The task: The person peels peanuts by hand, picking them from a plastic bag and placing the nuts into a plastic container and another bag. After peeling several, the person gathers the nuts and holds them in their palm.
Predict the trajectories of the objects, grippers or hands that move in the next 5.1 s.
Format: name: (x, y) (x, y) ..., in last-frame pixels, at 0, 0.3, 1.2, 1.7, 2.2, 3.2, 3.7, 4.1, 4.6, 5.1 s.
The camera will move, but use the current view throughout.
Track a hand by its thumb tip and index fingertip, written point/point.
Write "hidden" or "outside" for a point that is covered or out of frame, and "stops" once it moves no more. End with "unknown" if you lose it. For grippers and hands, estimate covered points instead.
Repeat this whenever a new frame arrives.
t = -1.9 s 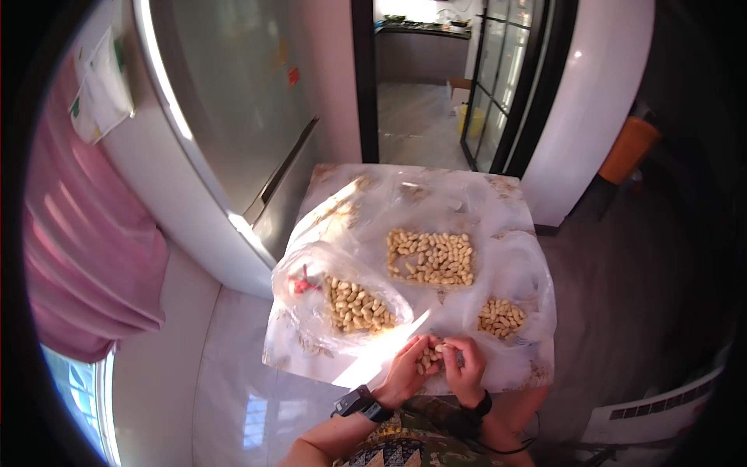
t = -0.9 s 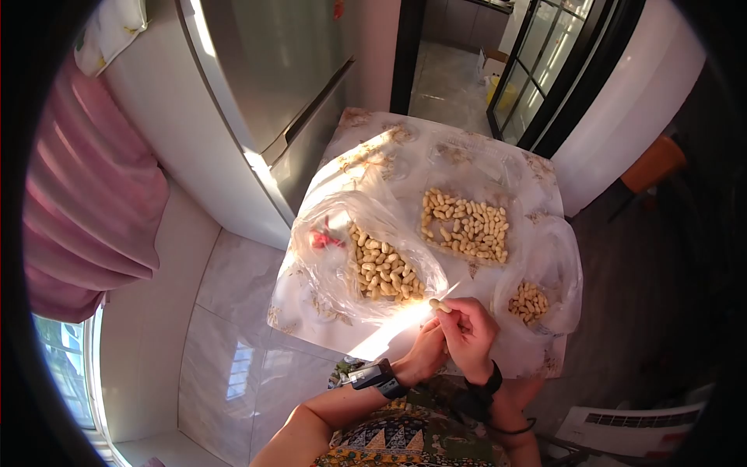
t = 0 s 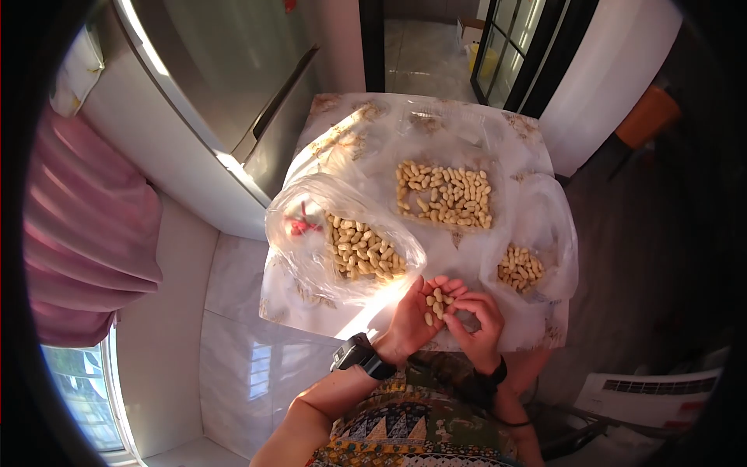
left hand: (418, 276)/(446, 279) (418, 276)/(445, 281) (420, 279)/(448, 285) (429, 281)/(449, 288) (439, 286)/(451, 292) (442, 293)/(458, 298) (444, 295)/(460, 300) (442, 294)/(457, 299) (444, 293)/(462, 293) (448, 295)/(461, 292)
right hand: (448, 315)/(458, 307) (438, 319)/(452, 313) (435, 324)/(430, 312) (449, 319)/(456, 311) (468, 314)/(475, 311) (468, 319)/(474, 318) (470, 318)/(476, 320) (472, 317)/(478, 317) (480, 319)/(484, 320) (471, 318)/(480, 315)

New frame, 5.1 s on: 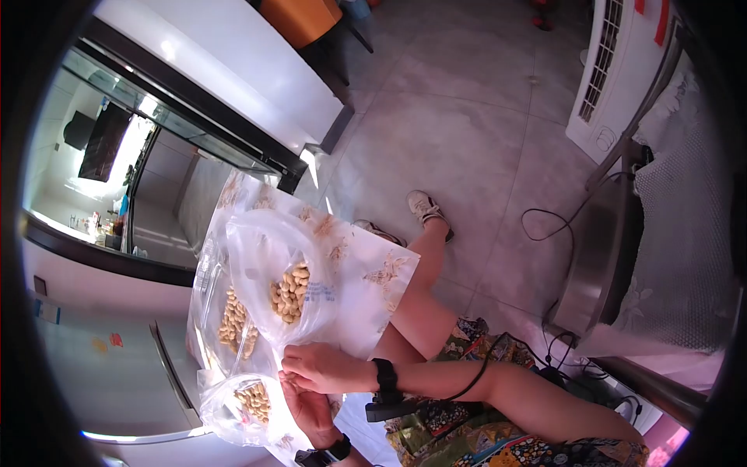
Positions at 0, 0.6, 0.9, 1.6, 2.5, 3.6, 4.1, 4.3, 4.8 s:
handful of peanuts: hidden (299, 388) (299, 391) (288, 393) (291, 392) (289, 391) (288, 393) stops
single peanut in shell: hidden (286, 377) (284, 378) (286, 383) (283, 382) (280, 378) (262, 391) (260, 341) hidden
left hand: (280, 381)/(286, 366) (280, 385)/(280, 371) (283, 385)/(281, 374) (289, 386)/(283, 376) (283, 386)/(280, 378) (281, 392)/(275, 379) (277, 393)/(274, 383) (275, 393)/(275, 382) (264, 401)/(268, 379)
right hand: (294, 381)/(294, 373) (290, 378)/(283, 374) (287, 379)/(279, 375) (293, 382)/(284, 376) (292, 382)/(283, 375) (285, 384)/(278, 377) (267, 391)/(259, 386) (268, 344)/(256, 337) (292, 402)/(279, 393)

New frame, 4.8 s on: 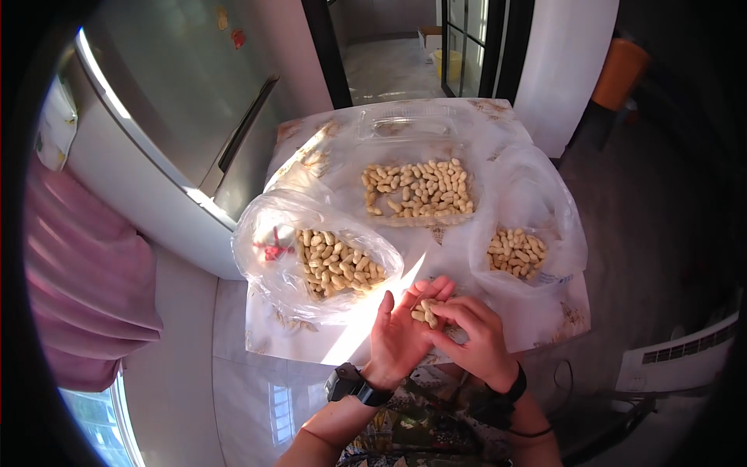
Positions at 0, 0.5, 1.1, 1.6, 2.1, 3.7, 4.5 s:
right hand: (431, 329)/(438, 311) (448, 311)/(452, 299) (453, 309)/(460, 298) (452, 310)/(459, 301) (452, 310)/(458, 300) (454, 308)/(454, 302) (454, 315)/(459, 298)

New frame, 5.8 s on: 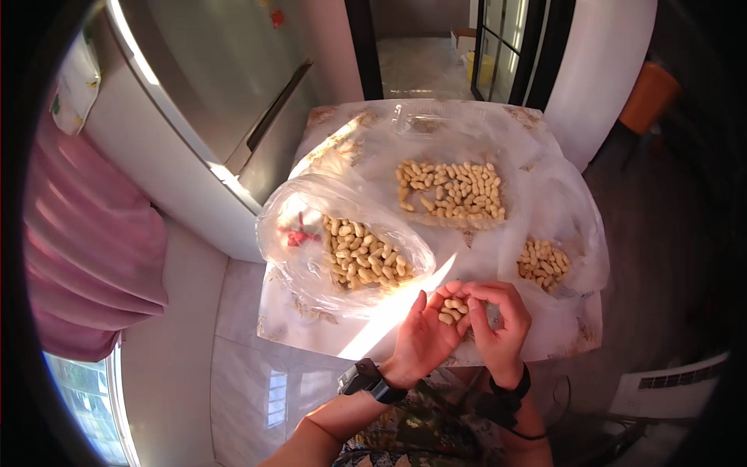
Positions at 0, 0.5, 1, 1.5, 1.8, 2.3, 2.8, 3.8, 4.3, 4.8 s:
right hand: (471, 300)/(474, 290) (464, 322)/(470, 311) (461, 323)/(467, 310) (468, 322)/(473, 315) (471, 320)/(476, 314) (473, 310)/(474, 299) (479, 306)/(476, 294) stops

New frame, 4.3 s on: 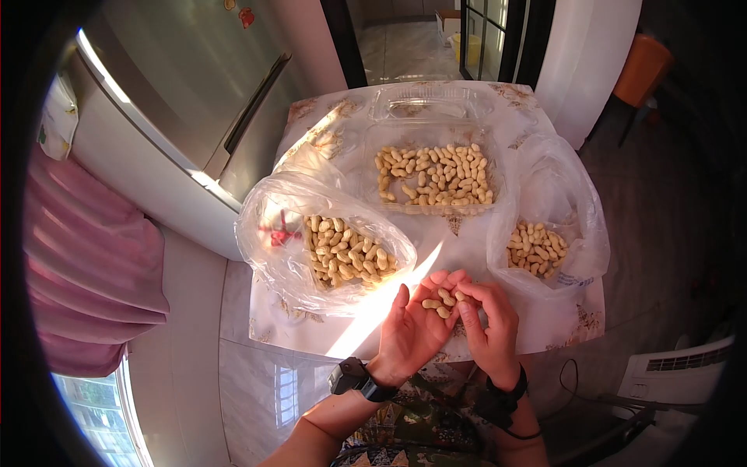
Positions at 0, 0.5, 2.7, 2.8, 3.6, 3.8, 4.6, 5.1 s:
handful of peanuts: (439, 302) hidden hidden hidden (440, 303) (438, 305) (423, 305) (435, 304)

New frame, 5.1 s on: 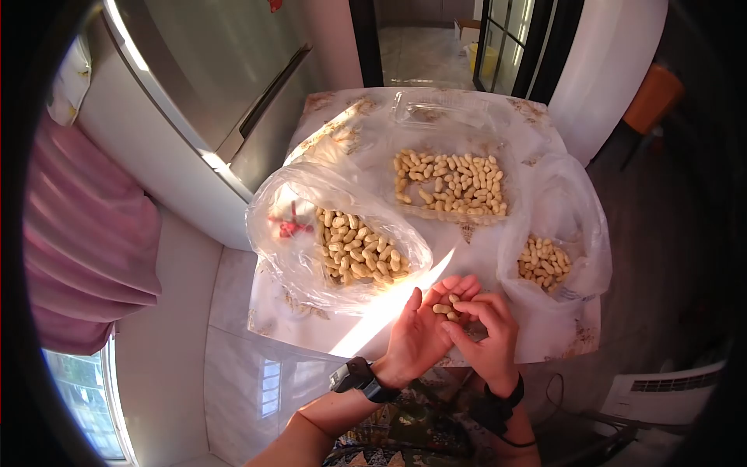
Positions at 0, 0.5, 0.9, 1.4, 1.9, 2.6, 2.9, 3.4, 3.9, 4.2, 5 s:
right hand: (447, 324)/(459, 308) (456, 319)/(463, 312) (449, 316)/(451, 303) (460, 311)/(460, 303) (453, 308)/(453, 297) (472, 331)/(477, 316) (474, 325)/(477, 315) (468, 312)/(472, 299) stops

